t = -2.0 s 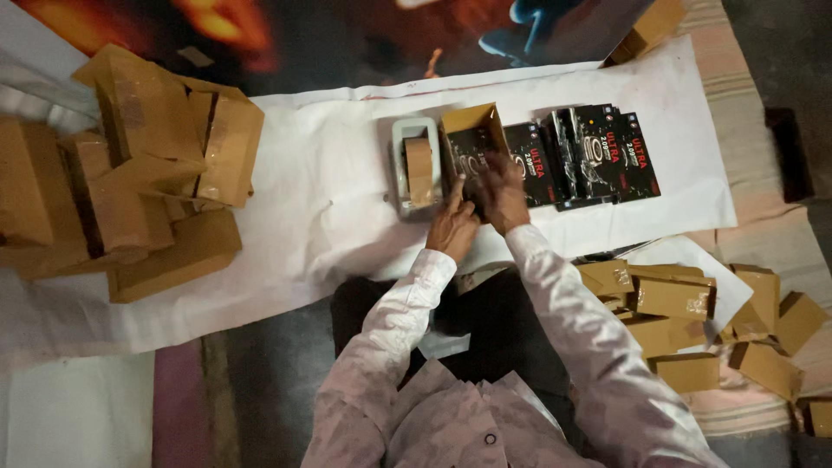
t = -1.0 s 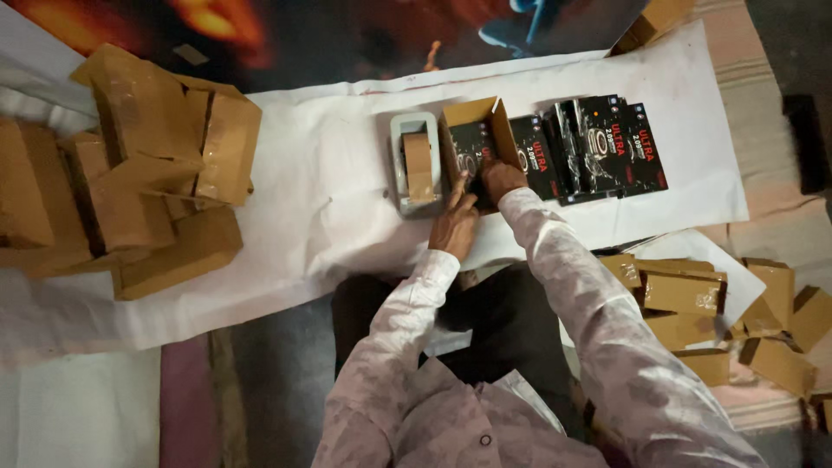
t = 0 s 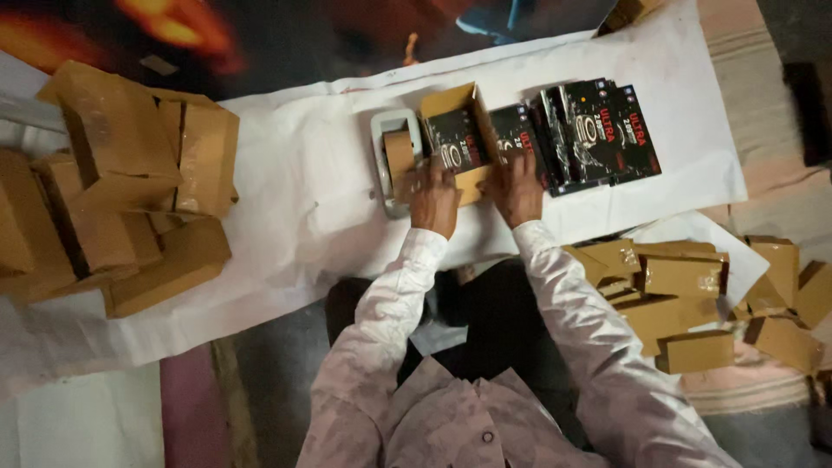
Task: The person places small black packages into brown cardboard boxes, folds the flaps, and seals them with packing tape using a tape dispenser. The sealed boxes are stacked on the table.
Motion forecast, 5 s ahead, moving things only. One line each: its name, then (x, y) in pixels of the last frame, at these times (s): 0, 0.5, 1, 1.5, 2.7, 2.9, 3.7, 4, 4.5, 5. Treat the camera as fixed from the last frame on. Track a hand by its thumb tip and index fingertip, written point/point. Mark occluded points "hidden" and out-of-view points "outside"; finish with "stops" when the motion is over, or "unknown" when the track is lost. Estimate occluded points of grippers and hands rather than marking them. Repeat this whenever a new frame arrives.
small brown cardboard box: (458, 143) (471, 151) (481, 167) (518, 155) (494, 161) (482, 168) (481, 183) (490, 166) (480, 166) (474, 170)
black ULTRA watch package: (456, 143) (470, 150) (478, 164) (511, 151) hidden hidden hidden hidden hidden hidden
short stack of black ULTRA watch packages: (512, 143) (512, 143) (512, 143) (512, 143) (512, 143) (512, 143) (541, 144) (553, 145) stops
large stack of black ULTRA watch packages: (599, 135) (599, 135) (599, 135) (599, 135) (599, 135) (599, 135) (635, 133) (643, 138) (634, 134) (634, 134)
left hand: (456, 194)/(446, 177) (467, 140)/(434, 84) (459, 119)/(460, 113) (479, 121)/(483, 103) (487, 179)/(456, 177) (490, 187)/(468, 189) (489, 201)/(464, 192) (505, 184)/(466, 184) (498, 205)/(460, 185) (491, 205)/(478, 155)
right hand: (482, 187)/(510, 157) (487, 186)/(507, 169) (503, 184)/(510, 184) (547, 172)/(552, 172) (498, 202)/(518, 163) (505, 193)/(522, 165) (511, 171)/(527, 131) (528, 164)/(544, 138) (499, 182)/(505, 157) (506, 192)/(512, 169)

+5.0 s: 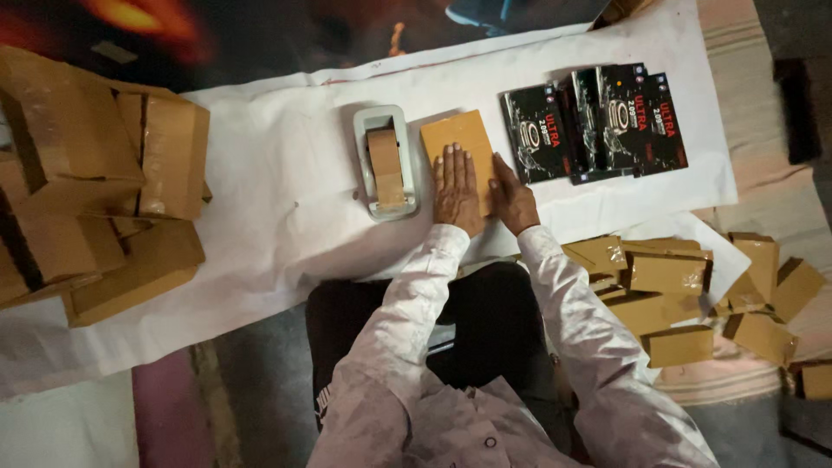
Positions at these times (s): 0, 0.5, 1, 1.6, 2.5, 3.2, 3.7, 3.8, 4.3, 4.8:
small brown cardboard box: (460, 164) (463, 171) (462, 171) (456, 154) (449, 153) (457, 145) stops
grey tape dispenser with brown tape: (385, 162) (385, 162) (385, 162) (385, 162) (385, 162) (385, 162) (388, 173) (387, 174) (374, 130) (377, 133)
left hand: (478, 197)/(464, 146) (477, 199)/(465, 162) (477, 201)/(467, 165) (483, 208)/(470, 174) (492, 207)/(473, 176) (491, 216)/(470, 190) (430, 229)/(368, 224) (430, 218)/(372, 212) (401, 176)/(362, 171) (401, 203)/(378, 193)
right hand: (494, 184)/(499, 158) (484, 189)/(504, 171) (479, 176)/(489, 162) (413, 191)/(449, 168) (401, 199)/(436, 171) (404, 198)/(410, 196) (400, 189)/(398, 194) (401, 184)/(396, 188) (393, 152)/(388, 154) (400, 160)/(391, 160)

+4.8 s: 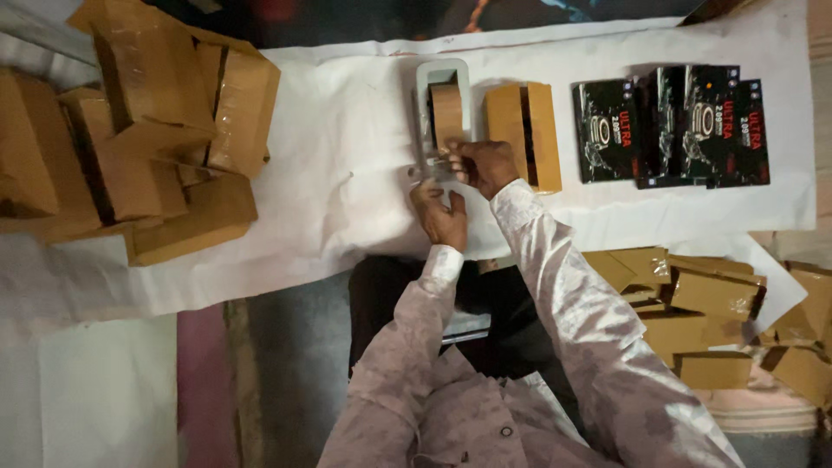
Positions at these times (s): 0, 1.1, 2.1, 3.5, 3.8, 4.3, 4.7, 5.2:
small brown cardboard box: (523, 138) (529, 135) (453, 135) (466, 136) (468, 133) (461, 137) (455, 128) (453, 132)
grey tape dispenser with brown tape: (443, 117) (447, 118) (548, 110) (552, 123) stops
left hand: (455, 192)/(435, 178) (470, 165)/(429, 138) (549, 234)/(528, 202) (504, 195)/(474, 131) (493, 184)/(475, 132) (488, 191)/(473, 131) (516, 202)/(537, 142) (517, 192)/(533, 148)
right hand: (462, 148)/(453, 147) (497, 179)/(564, 120) (426, 179)/(475, 116) (525, 177)/(602, 124) (495, 183)/(506, 147) (494, 174)/(496, 157) (562, 152)/(567, 151) (555, 139)/(568, 146)

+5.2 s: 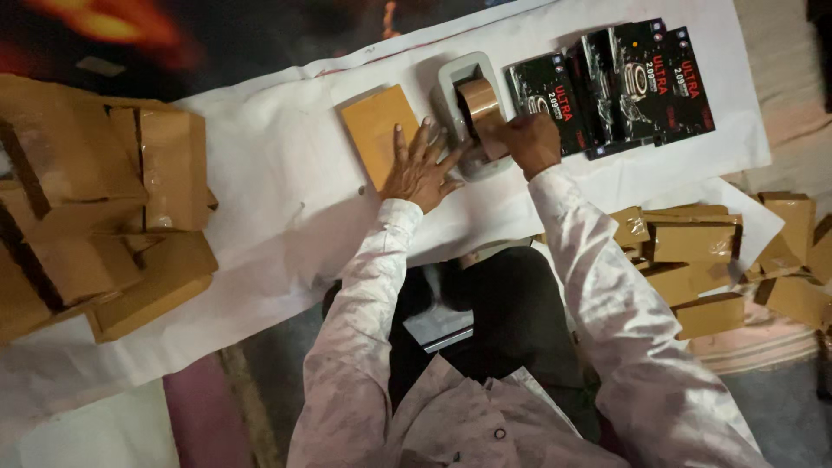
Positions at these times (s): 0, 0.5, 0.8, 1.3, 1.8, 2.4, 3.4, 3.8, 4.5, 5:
small brown cardboard box: (386, 140) (386, 135) (385, 131) (385, 129) (391, 139) (408, 140) (404, 125) (397, 128) (404, 147) (386, 152)
left hand: (465, 185)/(469, 139) (462, 185)/(473, 138) (460, 182)/(475, 135) (460, 182)/(473, 138) (458, 173)/(469, 139) (458, 151)/(446, 146) (464, 186)/(461, 182) (400, 153)/(393, 137) (426, 134)/(416, 108) (375, 139)/(343, 141)
right hand: (489, 125)/(506, 129) (505, 162)/(505, 168) (504, 163)/(506, 170) (500, 165)/(501, 173) (485, 189)/(484, 182) (408, 139)/(435, 112) (383, 184)/(394, 123) (382, 163)/(395, 113) (392, 198)/(420, 131) (401, 179)/(372, 134)

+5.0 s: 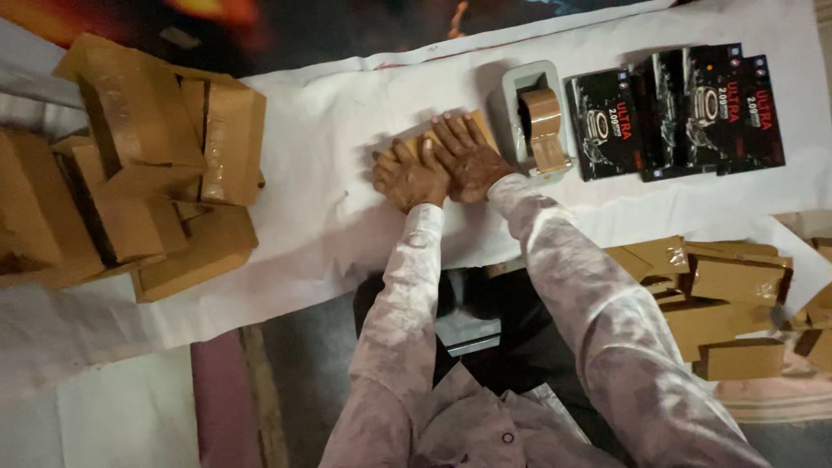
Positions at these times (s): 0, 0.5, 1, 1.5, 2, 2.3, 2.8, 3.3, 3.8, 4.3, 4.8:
small brown cardboard box: (437, 156) (447, 148) (441, 153) (444, 159) (443, 160) (458, 154) (443, 153) (449, 150) (444, 153) (449, 167) (443, 145)
left hand: (428, 142)/(396, 140) (444, 141)/(438, 118) (439, 144)/(434, 119) (433, 145)/(423, 119) (437, 148)/(427, 117) (420, 133)/(406, 118) (451, 164)/(422, 123) (426, 174)/(417, 120) (442, 169)/(405, 119) (426, 193)/(412, 137) (416, 175)/(390, 144)
right hand: (448, 184)/(426, 137) (447, 151)/(453, 113) (442, 151)/(449, 111) (440, 158)/(444, 119) (443, 152)/(453, 114) (439, 151)/(457, 116) (462, 136)/(475, 104) (430, 184)/(444, 152) (450, 118)/(466, 106) (457, 128)/(477, 119) (488, 110)/(492, 104)

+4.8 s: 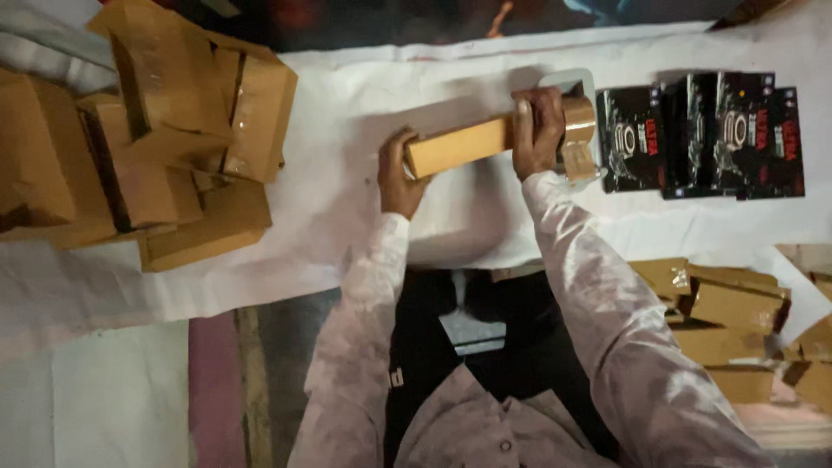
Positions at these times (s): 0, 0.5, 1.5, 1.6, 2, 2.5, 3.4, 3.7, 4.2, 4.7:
small brown cardboard box: (465, 144) (449, 155) (458, 177) (454, 171) (466, 163) (463, 159) (473, 168) (466, 157) (473, 147) (476, 144)
left hand: (434, 172)/(412, 139) (401, 155)/(395, 126) (434, 123)/(419, 104) (439, 130)/(438, 113) (451, 117)/(450, 103) (455, 110)/(453, 102) (463, 151)/(449, 121) (478, 210)/(467, 178) (463, 204)/(460, 170) (458, 198)/(457, 167)
right hand: (516, 113)/(520, 107) (469, 166)/(474, 141) (473, 173)/(503, 141) (457, 165)/(468, 127) (458, 114)/(461, 104) (462, 111)/(471, 95) (486, 171)/(511, 147) (492, 165)/(501, 142) (493, 206)/(497, 164) (495, 199)/(495, 165)

